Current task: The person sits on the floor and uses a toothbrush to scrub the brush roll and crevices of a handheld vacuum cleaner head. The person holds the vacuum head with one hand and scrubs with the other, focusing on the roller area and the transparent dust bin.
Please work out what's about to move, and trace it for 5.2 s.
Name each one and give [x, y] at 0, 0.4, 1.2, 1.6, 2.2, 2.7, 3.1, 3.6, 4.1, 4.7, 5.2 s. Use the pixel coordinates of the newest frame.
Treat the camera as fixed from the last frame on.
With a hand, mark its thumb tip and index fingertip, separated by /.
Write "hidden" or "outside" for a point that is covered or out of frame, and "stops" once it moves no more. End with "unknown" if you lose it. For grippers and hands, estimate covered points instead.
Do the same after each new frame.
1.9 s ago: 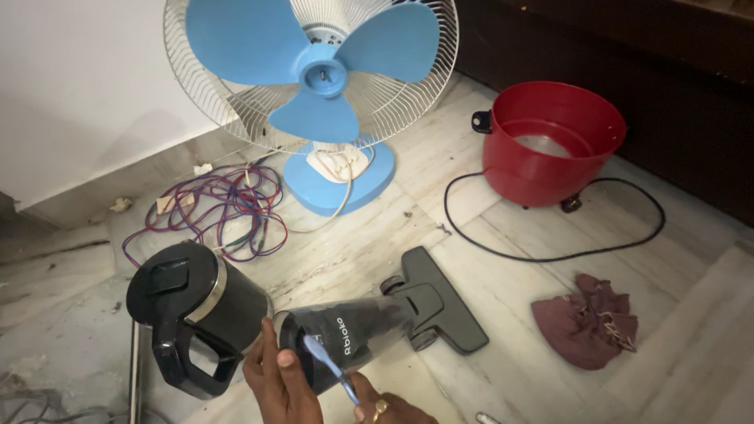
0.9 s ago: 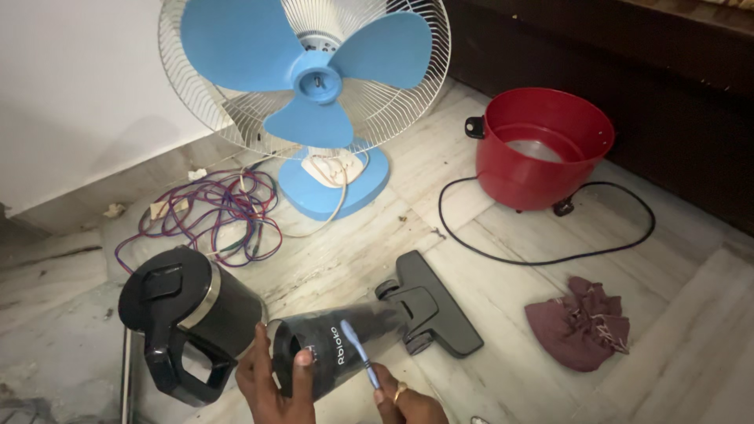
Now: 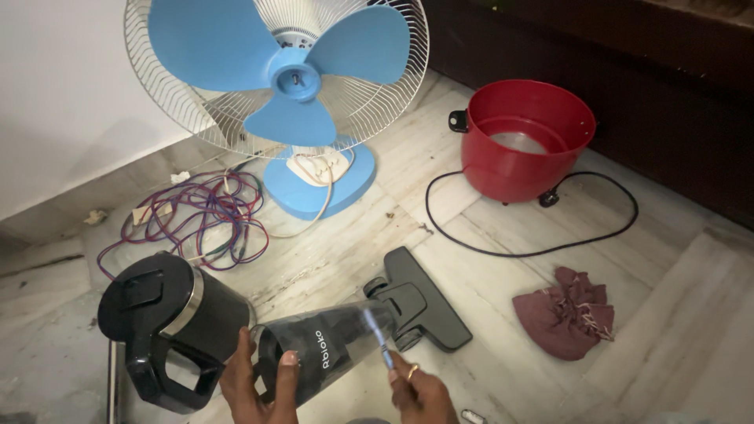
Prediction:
blue toothbrush: [381, 339] [387, 335] [395, 335] [400, 329] [347, 366] [319, 384] [321, 390] [320, 364] [375, 340] [358, 351] [323, 373]
left hand: [290, 358]/[246, 335] [288, 361]/[242, 337] [290, 358]/[241, 336] [288, 358]/[242, 335] [289, 354]/[244, 336] [271, 365]/[254, 345] [268, 367]/[248, 342] [256, 365]/[236, 342] [260, 362]/[237, 342] [261, 359]/[240, 339] [264, 357]/[238, 338]
right hand: [392, 380]/[389, 360] [399, 371]/[397, 351] [409, 367]/[405, 342] [407, 363]/[406, 344] [365, 393]/[361, 371] [334, 410]/[329, 387] [334, 409]/[329, 385] [340, 404]/[336, 380] [388, 374]/[388, 352] [376, 385]/[375, 365] [345, 402]/[338, 378]

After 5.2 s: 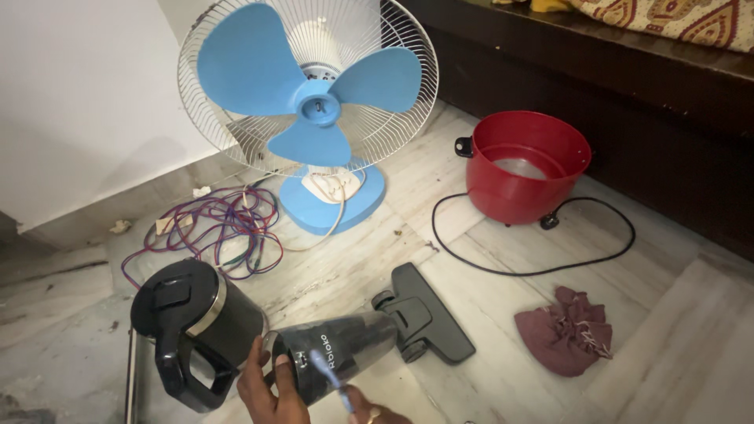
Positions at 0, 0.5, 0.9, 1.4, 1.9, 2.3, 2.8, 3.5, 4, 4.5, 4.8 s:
blue toothbrush: [333, 380] [327, 382] [324, 387] [341, 367] [335, 368] [351, 354] [346, 357] [363, 352] [366, 351] [384, 345] [388, 344]
vacuum dust bin with floor head: [344, 346] [346, 346] [349, 347] [345, 347] [345, 346] [351, 339] [351, 338] [350, 342] [353, 337] stops
left hand: [281, 360]/[257, 341] [282, 359]/[256, 340] [287, 362]/[261, 342] [292, 363]/[259, 337] [292, 358]/[261, 335] [312, 376]/[267, 326] [325, 373]/[264, 324] [318, 377]/[275, 332] [326, 366]/[285, 328] [326, 364]/[289, 329] [329, 364]/[293, 330]
right hand: [354, 410]/[348, 386] [345, 412]/[337, 385] [340, 416]/[329, 390] [367, 401]/[362, 378] [355, 403]/[348, 374] [367, 393]/[367, 372] [367, 396]/[364, 371] [380, 391]/[376, 366] [387, 391]/[383, 369] [396, 382]/[393, 361] [400, 384]/[397, 363]

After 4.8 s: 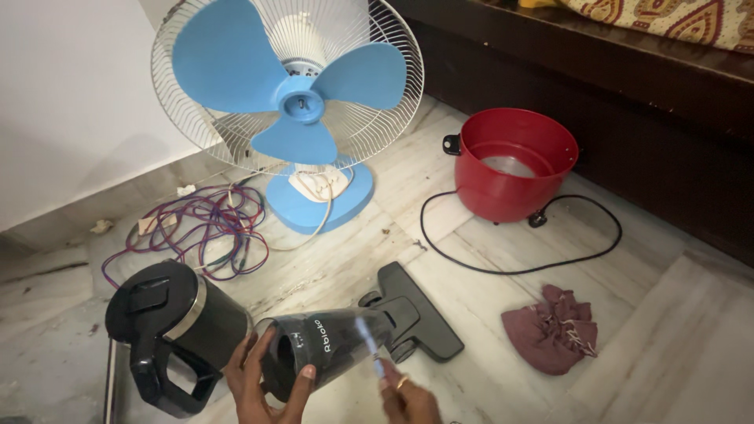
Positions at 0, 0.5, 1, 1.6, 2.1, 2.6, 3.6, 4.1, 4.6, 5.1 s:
blue toothbrush: [371, 346] [392, 339] [392, 336] [347, 355] [348, 353] [334, 358] [326, 364] [326, 356] [337, 352] [336, 359]
left hand: [308, 368]/[272, 335] [316, 370]/[279, 334] [314, 365]/[275, 333] [312, 362]/[277, 335] [310, 362]/[277, 335] [312, 362]/[278, 338] [312, 385]/[281, 332] [313, 370]/[273, 337] stops
right hand: [383, 387]/[380, 365] [398, 374]/[395, 354] [397, 368]/[394, 354] [362, 391]/[361, 365] [359, 394]/[358, 366] [349, 395]/[347, 367] [345, 408]/[343, 377] [344, 400]/[341, 370] [352, 393]/[349, 365] [357, 394]/[355, 365]

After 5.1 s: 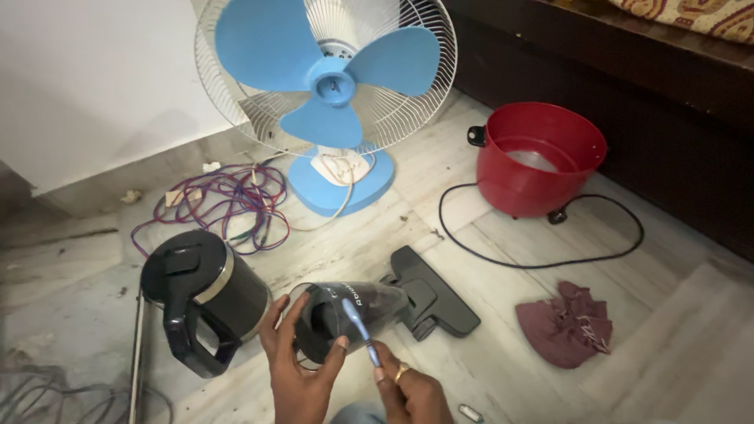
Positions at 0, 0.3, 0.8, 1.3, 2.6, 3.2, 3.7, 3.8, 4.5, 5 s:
blue toothbrush: [363, 331] [375, 328] [371, 328] [401, 318] [394, 321] [356, 329] [371, 322] [363, 324] [381, 318] [382, 315]
left hand: [345, 341]/[307, 298] [341, 344]/[307, 299] [335, 344]/[304, 301] [336, 343]/[308, 307] [339, 339]/[311, 309] [337, 333]/[305, 305] [337, 328]/[301, 296] [338, 333]/[302, 295] [347, 331]/[284, 304] [355, 336]/[289, 303]
right hand: [382, 365]/[380, 338] [390, 369]/[385, 345] [390, 365]/[388, 347] [411, 349]/[411, 329] [402, 357]/[395, 335] [375, 373]/[371, 344] [379, 363]/[378, 339] [378, 366]/[376, 341] [388, 356]/[383, 334] [390, 352]/[388, 329]

